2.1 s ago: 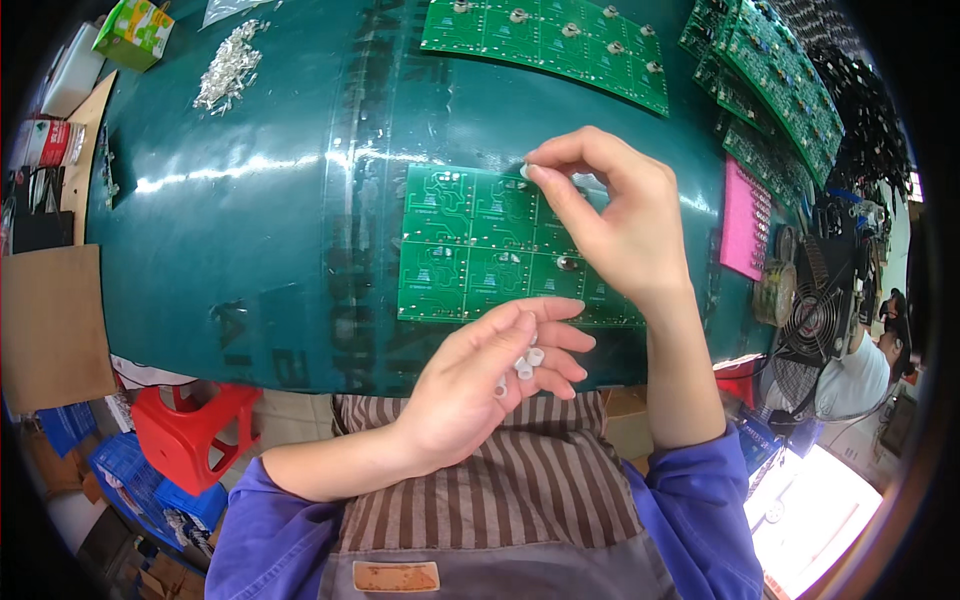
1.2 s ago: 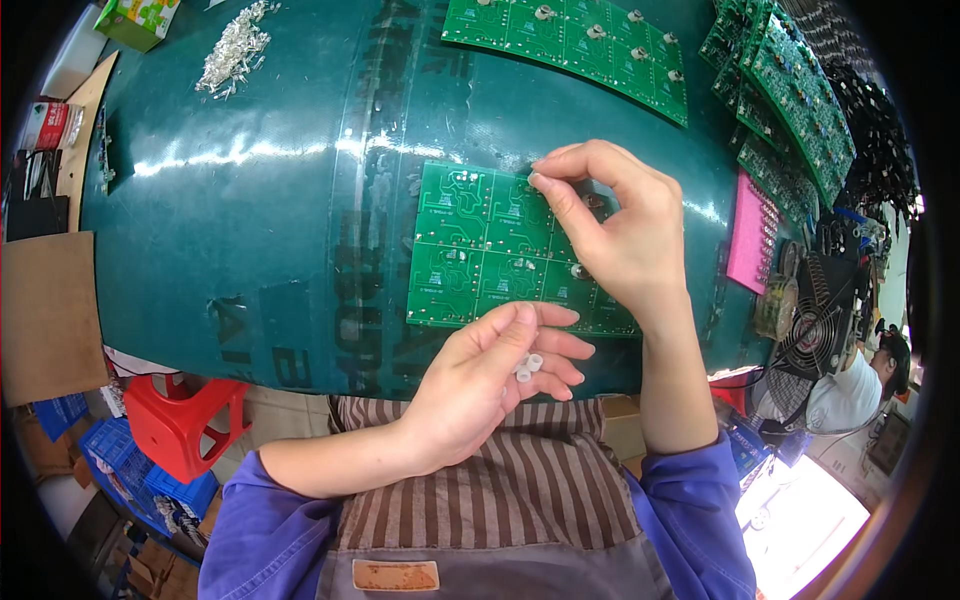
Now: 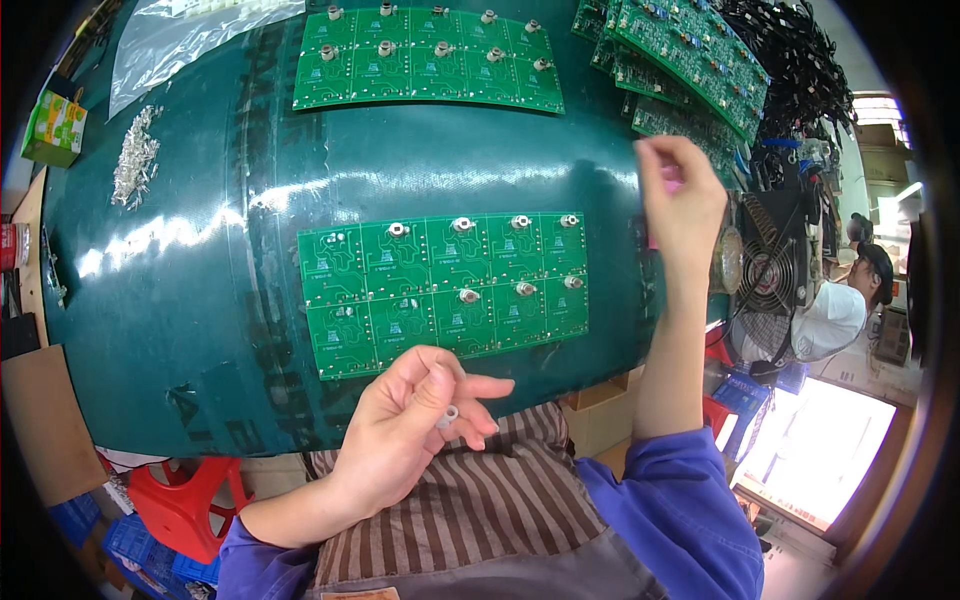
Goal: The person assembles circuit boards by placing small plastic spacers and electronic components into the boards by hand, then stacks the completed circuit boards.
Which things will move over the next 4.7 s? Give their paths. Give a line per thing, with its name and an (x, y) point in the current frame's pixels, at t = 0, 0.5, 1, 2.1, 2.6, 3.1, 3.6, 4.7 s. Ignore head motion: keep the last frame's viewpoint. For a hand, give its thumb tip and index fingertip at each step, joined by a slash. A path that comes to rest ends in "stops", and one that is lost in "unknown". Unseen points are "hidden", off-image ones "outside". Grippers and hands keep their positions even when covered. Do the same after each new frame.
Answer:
handful of white plastic spacers: (447, 417) (437, 387) (408, 380) (413, 385) (415, 384) (420, 402) (443, 405) (403, 414)
small metal component with spacer: hidden hidden (472, 352) (328, 231) (326, 234) stops
small metal component with spacer: hidden hidden hidden hidden hidden hidden (692, 182) (477, 400)
left hand: (433, 363)/(465, 370) (464, 369)/(489, 355) (438, 361)/(459, 335) (439, 368)/(472, 347) (442, 367)/(478, 349) (429, 378)/(459, 388) (489, 399)/(507, 374) (456, 399)/(467, 343)
right hand: (637, 154)/(645, 150) (664, 148)/(668, 145) (490, 365)/(492, 340) (354, 219)/(352, 210) (352, 228)/(354, 219) (583, 166)/(589, 155) (684, 165)/(688, 163) (485, 400)/(489, 386)

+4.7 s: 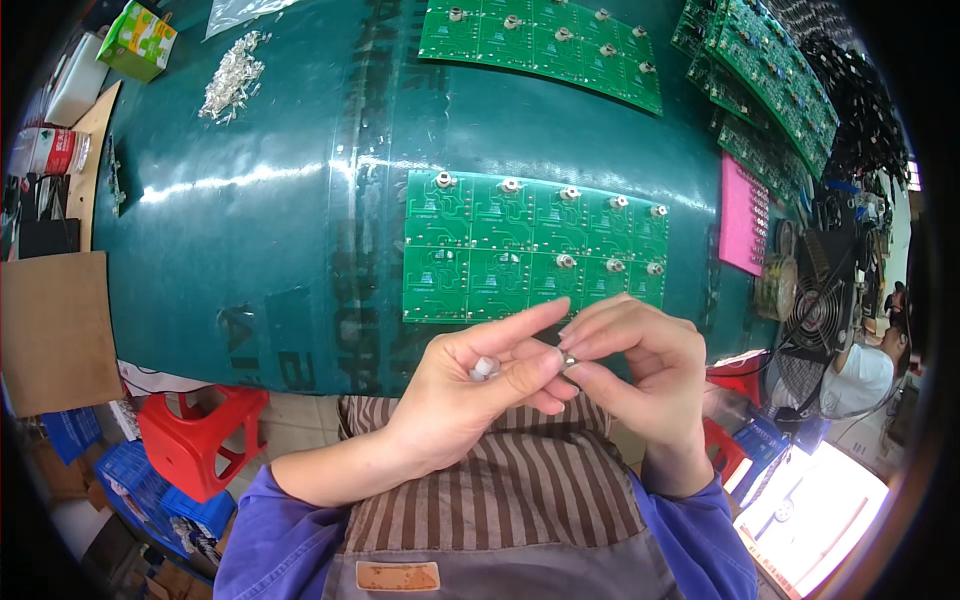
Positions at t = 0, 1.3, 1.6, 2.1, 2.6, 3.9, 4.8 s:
handful of white plastic spacers: (483, 367) hidden hidden (509, 372) (504, 366) hidden hidden
small metal component with spacer: (567, 360) (508, 255) stops
small metal component with spacer: hidden hidden hidden (766, 222) (578, 361) (393, 265) (381, 271)
left hand: (543, 358)/(558, 309) (512, 339)/(545, 355) (518, 366)/(543, 351) (535, 368)/(552, 346) (541, 358)/(561, 336) (488, 381)/(488, 393) (510, 394)/(513, 407)
right hand: (569, 365)/(579, 349) (531, 262)/(536, 255) (645, 227)/(654, 218) (758, 227)/(763, 227) (573, 368)/(591, 351) (469, 238)/(477, 232) (465, 250)/(469, 246)

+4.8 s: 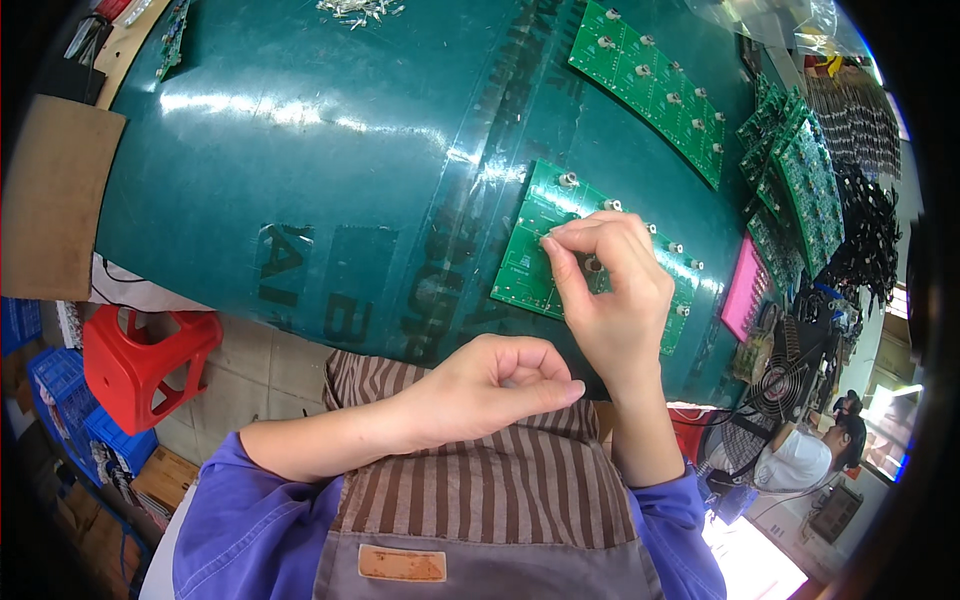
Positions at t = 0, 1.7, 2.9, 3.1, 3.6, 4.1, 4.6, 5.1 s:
green circuit board panel: (597, 268) (639, 153) (655, 118) stops
green circuit board panel: hidden (811, 172) (587, 298) stops
handful of white plastic spacers: hidden hidden (589, 282) (600, 320) (620, 328) (639, 336) (621, 352) (597, 376)
small metal component with spacer: (546, 240) (601, 66) stops
small metal component with spacer: hidden hidden hidden hidden (770, 287) (707, 350) (690, 362) (699, 302)
left hand: (575, 386)/(565, 400) (591, 196)/(621, 176) (604, 254)/(610, 244) (615, 279)/(622, 287) (648, 305)/(643, 283) (663, 351)/(668, 333) (650, 373)/(660, 344) (635, 393)/(637, 371)
right hand: (556, 247)/(569, 244) (796, 234)/(849, 193) (621, 369)/(635, 358) (750, 301)/(756, 299) (758, 294)/(762, 293) (674, 363)/(691, 353) (657, 373)/(676, 364) (693, 309)/(698, 300)

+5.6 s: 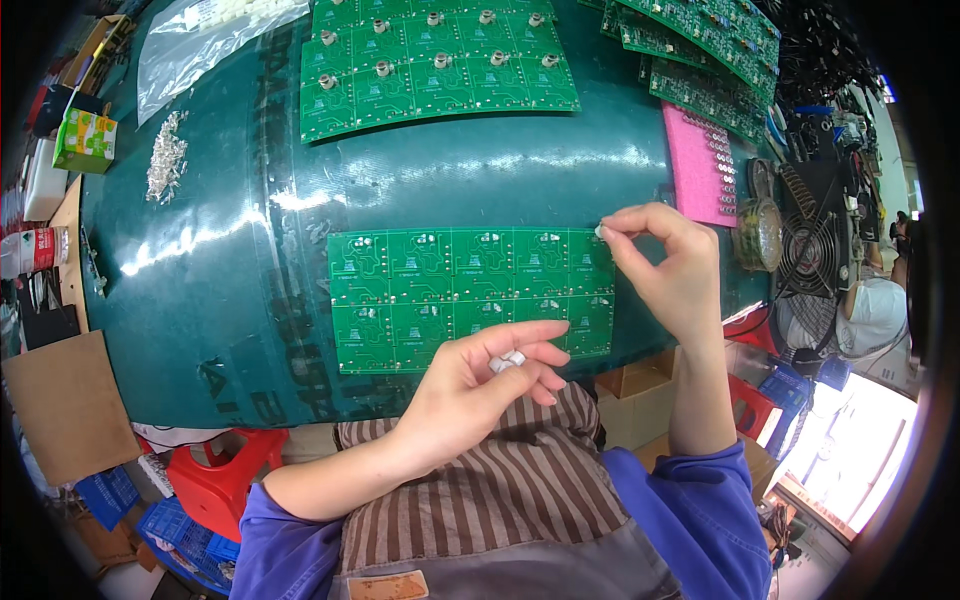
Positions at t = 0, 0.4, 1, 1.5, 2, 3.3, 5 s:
handful of white plastic spacers: (507, 361) (504, 357) (507, 350) (497, 327) hidden (482, 351) (480, 355)
small metal component with spacer: hidden hidden (722, 166) (709, 179) (546, 314) (553, 229) (541, 237)
left hand: (537, 361)/(557, 329) (535, 348)/(556, 320) (525, 339)/(552, 320) (518, 323)/(547, 297) (503, 310)/(524, 275) (520, 343)/(536, 302) (515, 343)/(540, 332)
right hand: (616, 235)/(617, 224) (610, 241)/(618, 238) (727, 169)/(732, 167) (705, 194)/(714, 190) (561, 324)/(563, 295) (574, 229)/(569, 217) (563, 247)/(566, 236)

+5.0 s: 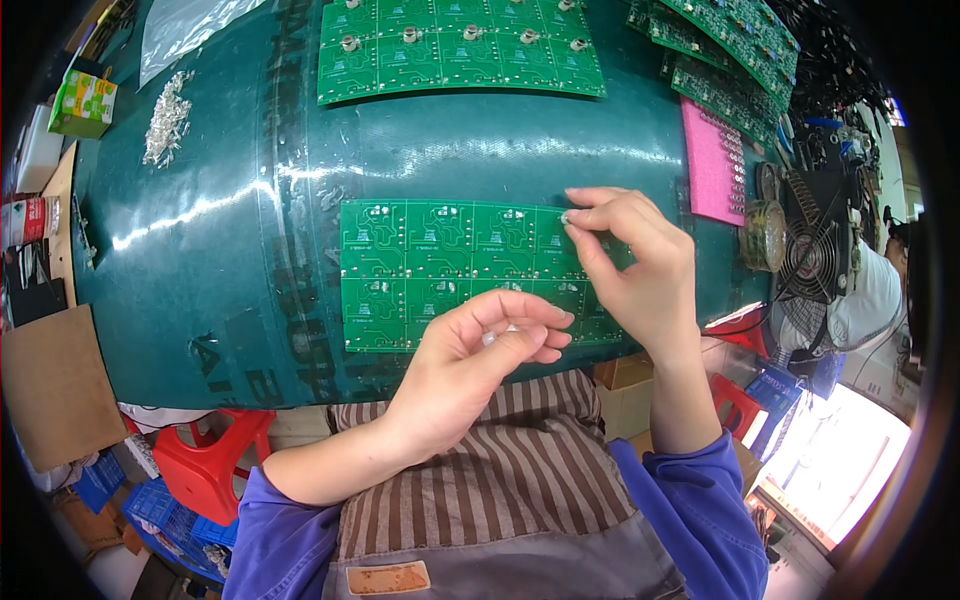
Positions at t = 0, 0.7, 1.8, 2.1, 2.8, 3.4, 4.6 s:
handful of white plastic spacers: (497, 336) hidden (471, 337) (464, 335) (460, 340) (361, 329) hidden
small metal component with spacer: (567, 217) (565, 198) stops
small metal component with spacer: hidden (736, 177) (553, 322) (547, 324) (536, 324) (507, 188) (505, 195)
left hand: (533, 325)/(559, 314) (567, 384)/(576, 351) (510, 302)/(537, 290) (503, 307)/(535, 305) (530, 331)/(529, 274) (362, 279)/(399, 243) outside
right hand: (583, 231)/(588, 218) (735, 181)/(741, 179) (561, 333)/(575, 315) (556, 337)/(568, 316) (545, 335)/(547, 324) (526, 185)/(526, 179) (523, 202)/(528, 191)

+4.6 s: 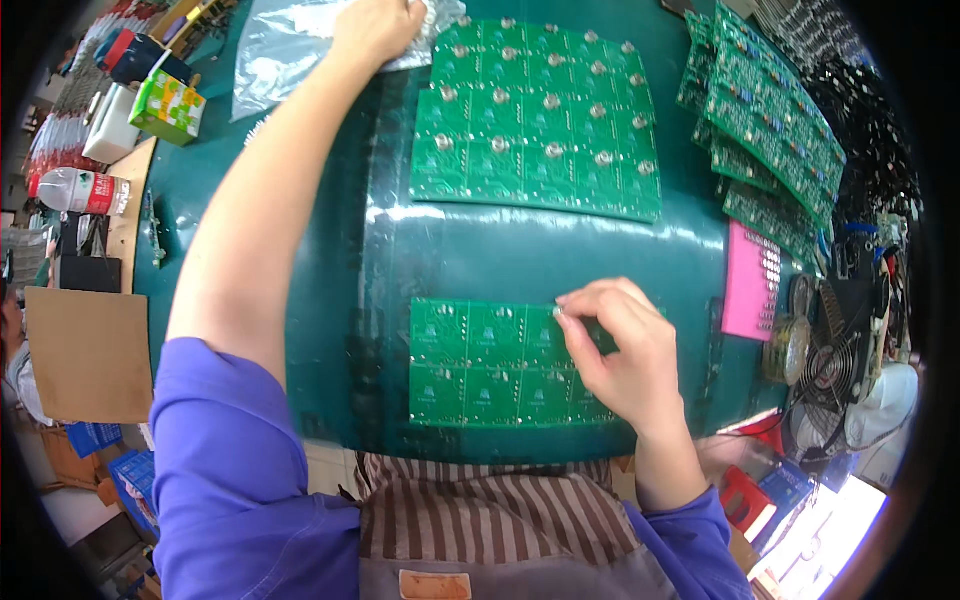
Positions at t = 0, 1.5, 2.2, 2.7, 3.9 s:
handful of white plastic spacers: hidden (383, 108) (490, 400) (465, 384) (463, 412)
small metal component with spacer: hidden (769, 252) (547, 358) (542, 372) (507, 305)
left hand: (414, 4)/(398, 8) (399, 69)/(427, 77) (514, 332)/(557, 333) (515, 371)/(544, 346) (491, 408)/(522, 389)
right hand: (572, 317)/(578, 311) (771, 261)/(774, 257) (555, 370)/(566, 355) (556, 382)/(559, 361) (522, 303)/(523, 291)

